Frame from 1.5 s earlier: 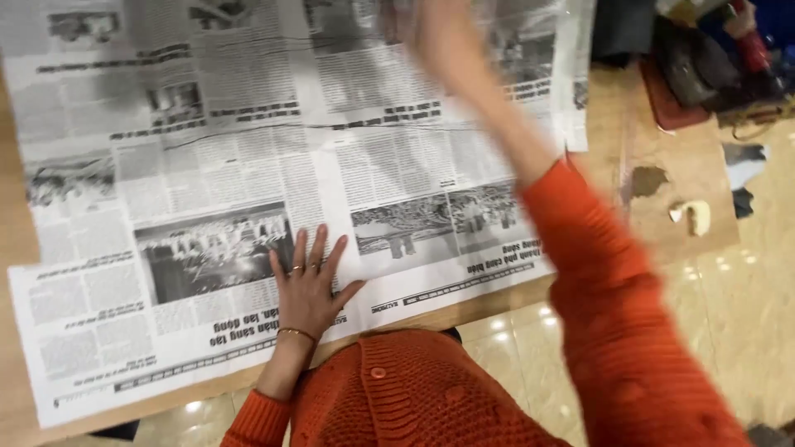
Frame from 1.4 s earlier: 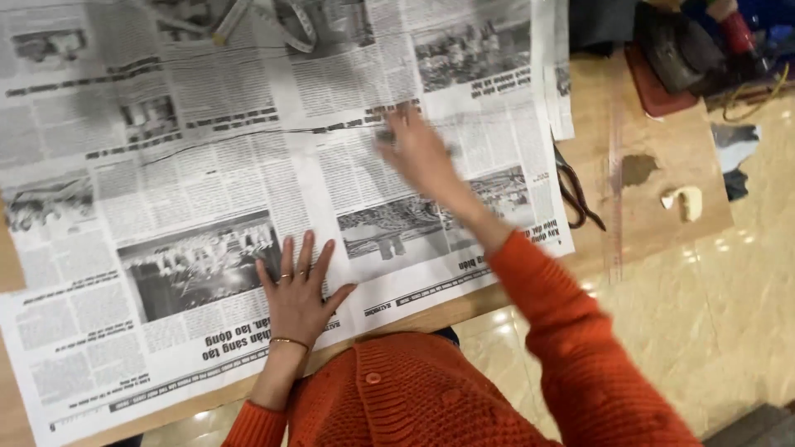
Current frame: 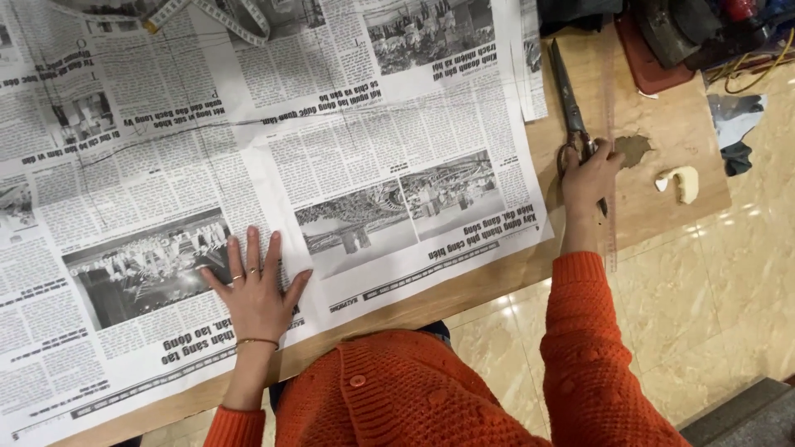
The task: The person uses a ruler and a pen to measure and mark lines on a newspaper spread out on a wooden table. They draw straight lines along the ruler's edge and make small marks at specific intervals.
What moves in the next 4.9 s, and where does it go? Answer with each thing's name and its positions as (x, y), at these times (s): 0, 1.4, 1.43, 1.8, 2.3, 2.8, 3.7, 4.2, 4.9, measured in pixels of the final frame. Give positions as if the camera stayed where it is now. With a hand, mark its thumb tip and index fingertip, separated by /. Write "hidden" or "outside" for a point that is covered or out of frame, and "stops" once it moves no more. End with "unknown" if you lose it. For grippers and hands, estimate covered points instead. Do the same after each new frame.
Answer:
white measuring tape: (205, 10) (205, 10) (205, 10) (205, 10) (205, 10) outside outside (198, 18) (198, 18)
black pen: (601, 202) (495, 189) (496, 190) (499, 189) (498, 187) (498, 188) (496, 184) (449, 169) (370, 183)
large scissors with dark red handles: (576, 134) (566, 113) stops
left hand: (310, 269)/(280, 231) (214, 180)/(165, 150) (209, 181)/(159, 152) (203, 181)/(149, 156) (147, 168)/(94, 151) (181, 44)/(172, 6) (179, 34)/(173, 19) (318, 165)/(306, 141) (338, 196)/(306, 153)
right hand: (570, 148)/(597, 143) (465, 165)/(470, 147) (465, 164)/(470, 146) (468, 165)/(474, 146) (472, 164)/(476, 148) (472, 164)/(475, 147) (470, 164)/(473, 145) (420, 170)/(422, 148) (346, 180)/(334, 164)

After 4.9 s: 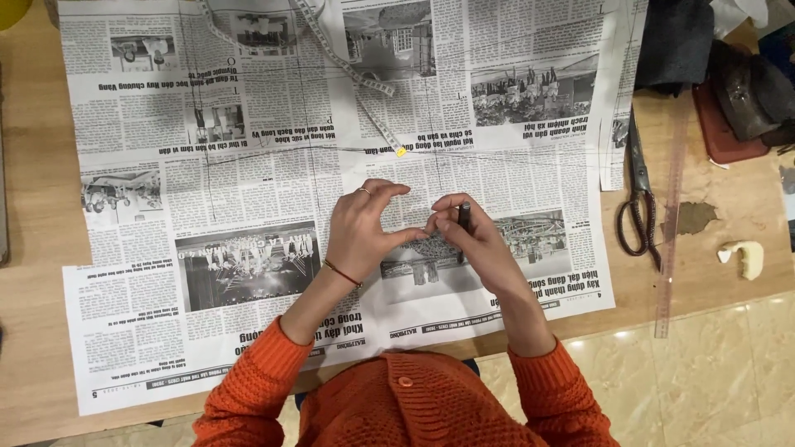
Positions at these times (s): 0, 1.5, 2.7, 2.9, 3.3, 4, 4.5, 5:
white measuring tape: (340, 65) (316, 223) (321, 335) (351, 331) (384, 323) (431, 322) (444, 323) (446, 322)
black pen: (463, 230) (551, 303) (569, 322) (596, 307) (610, 296) (620, 297) stops
left hand: (428, 234)/(407, 191) (365, 336)/(371, 326) (480, 358)/(478, 349) (458, 325)/(457, 324) (476, 321)/(468, 325) (535, 318)/(531, 301) (568, 337)/(582, 299) (567, 337)/(581, 298)
right hand: (442, 223)/(433, 206) (560, 276)/(567, 277) (545, 306)/(550, 303) (577, 297)/(578, 296) (599, 292)/(597, 295) (604, 295)/(610, 292) stops

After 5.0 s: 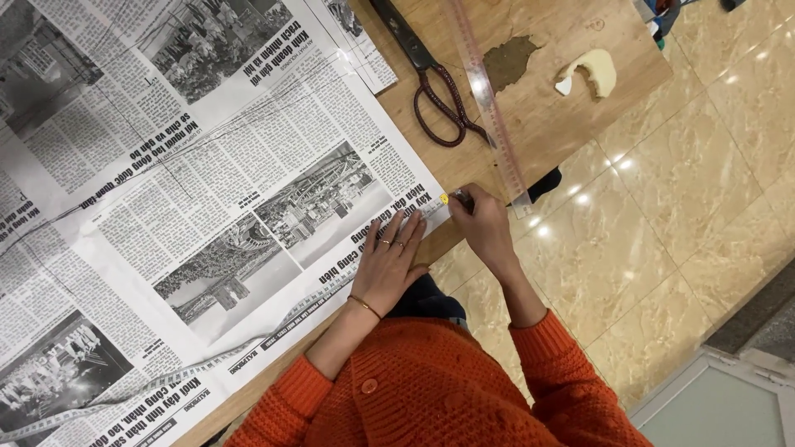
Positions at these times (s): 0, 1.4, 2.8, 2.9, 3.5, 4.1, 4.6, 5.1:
black pen: (462, 199) (460, 196) (460, 199) (460, 199) (486, 212) (474, 210) (469, 211) (476, 201)
left hand: (432, 267)/(425, 221) (435, 264)/(426, 220) (443, 257)/(432, 212) stops
right hand: (450, 202)/(454, 200) (445, 204)/(453, 195) (445, 206)/(451, 194) (445, 207)/(451, 195) (503, 189)/(474, 188) (443, 209)/(445, 203) (442, 209)/(448, 215) (441, 204)/(445, 209)

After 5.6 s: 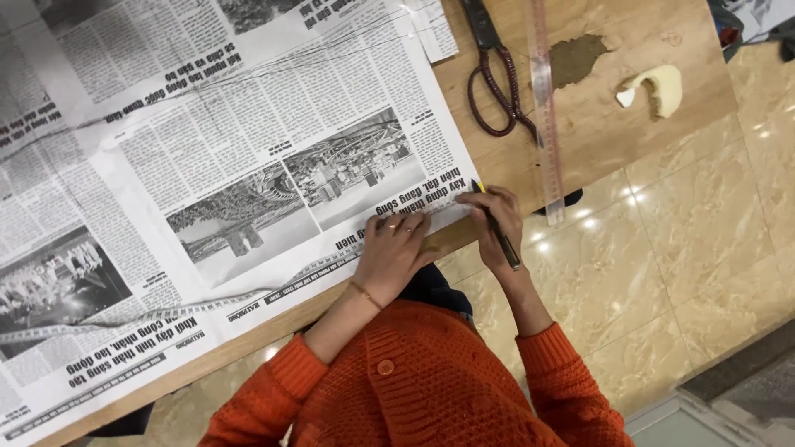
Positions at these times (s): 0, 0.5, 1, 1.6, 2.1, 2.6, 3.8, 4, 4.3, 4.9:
white measuring tape: (236, 299) (233, 301) (226, 305) (222, 305) (222, 304) (225, 303) (216, 307) (207, 313) (170, 341) (151, 349)
black pen: (497, 227) (492, 225) (492, 226) (421, 239) (407, 244) (404, 244) (389, 265) (387, 273) (377, 275) (373, 272)
left hand: (438, 252)/(427, 217) (389, 272)/(378, 242) (365, 266)/(363, 250) (366, 272)/(362, 254) (366, 273)/(360, 255) (361, 276)/(352, 262) (352, 273)/(348, 264) (350, 287)/(337, 267) (283, 327)/(260, 301) (261, 299)/(233, 301)
right hand: (470, 206)/(461, 199) (471, 206)/(458, 204) (468, 206)/(459, 205) (378, 242)/(382, 245) (375, 242)/(382, 246) (372, 246)/(378, 249) (363, 251)/(356, 249) (364, 257)/(356, 257) (354, 259)/(349, 266) (350, 250)/(350, 256)

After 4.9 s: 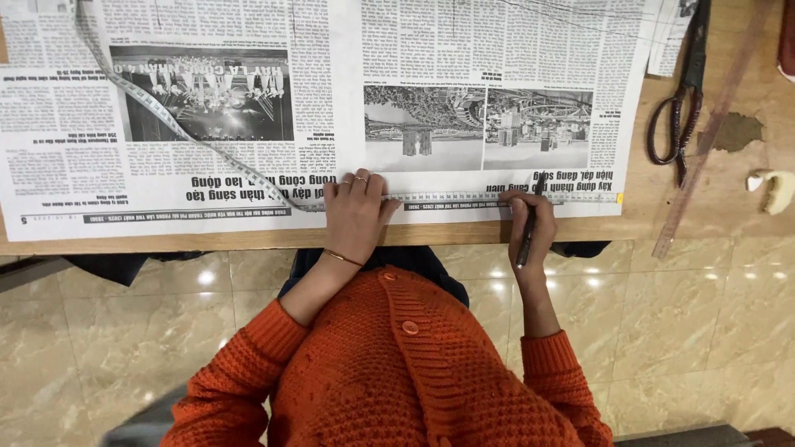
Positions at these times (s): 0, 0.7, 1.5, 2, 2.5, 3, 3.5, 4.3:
black pen: (529, 223) (530, 222) (531, 219) (527, 230) (445, 209) (445, 206) (447, 205) (377, 206)
left hand: (397, 202)/(381, 191) (384, 198)/(372, 200) (379, 203)/(388, 194) (374, 212)/(381, 203) (381, 220)/(388, 202) (383, 221)/(388, 202) (331, 234)/(325, 206) (299, 241)/(278, 202)
right hand: (518, 196)/(510, 201) (521, 194)/(510, 201) (521, 193)/(509, 198) (519, 199)/(509, 183) (417, 190)/(422, 204) (418, 190)/(422, 206) (421, 186)/(422, 203) (340, 192)/(347, 195)

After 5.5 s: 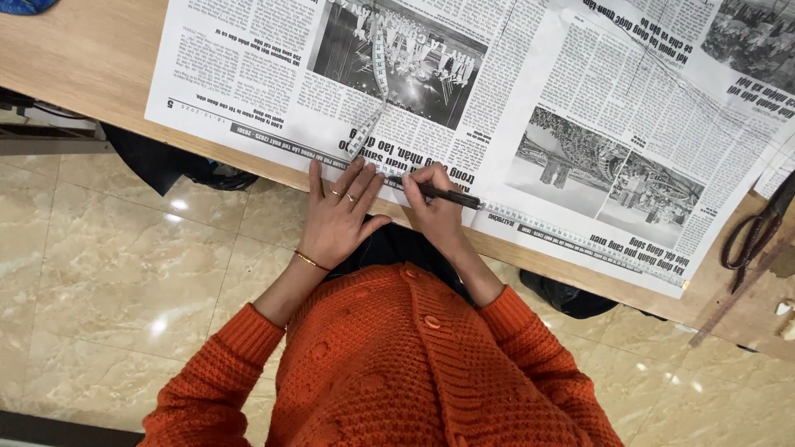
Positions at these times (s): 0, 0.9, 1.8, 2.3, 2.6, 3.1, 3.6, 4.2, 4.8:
white measuring tape: (397, 181) (399, 182) (275, 131) (258, 116) (244, 115) (242, 119) (254, 113) (297, 126) (485, 204)
black pen: (435, 191) (431, 225) (432, 215) (420, 206) (421, 205) (419, 203) (419, 202) (456, 227) (662, 294)
left hand: (394, 217)/(384, 175) (390, 211)/(380, 171) (135, 102)/(110, 47) (242, 166)/(236, 112) (194, 141)/(177, 90) (195, 143)/(178, 92) (189, 139)/(183, 89) (191, 133)/(181, 92) (461, 206)/(474, 192)
right hand: (406, 175)/(414, 184) (408, 201)/(404, 201) (408, 196)/(405, 196) (408, 175)/(401, 187) (415, 173)/(404, 185) (418, 170)/(405, 179) (418, 167)/(403, 173) (461, 206)/(456, 187) (666, 292)/(668, 287)

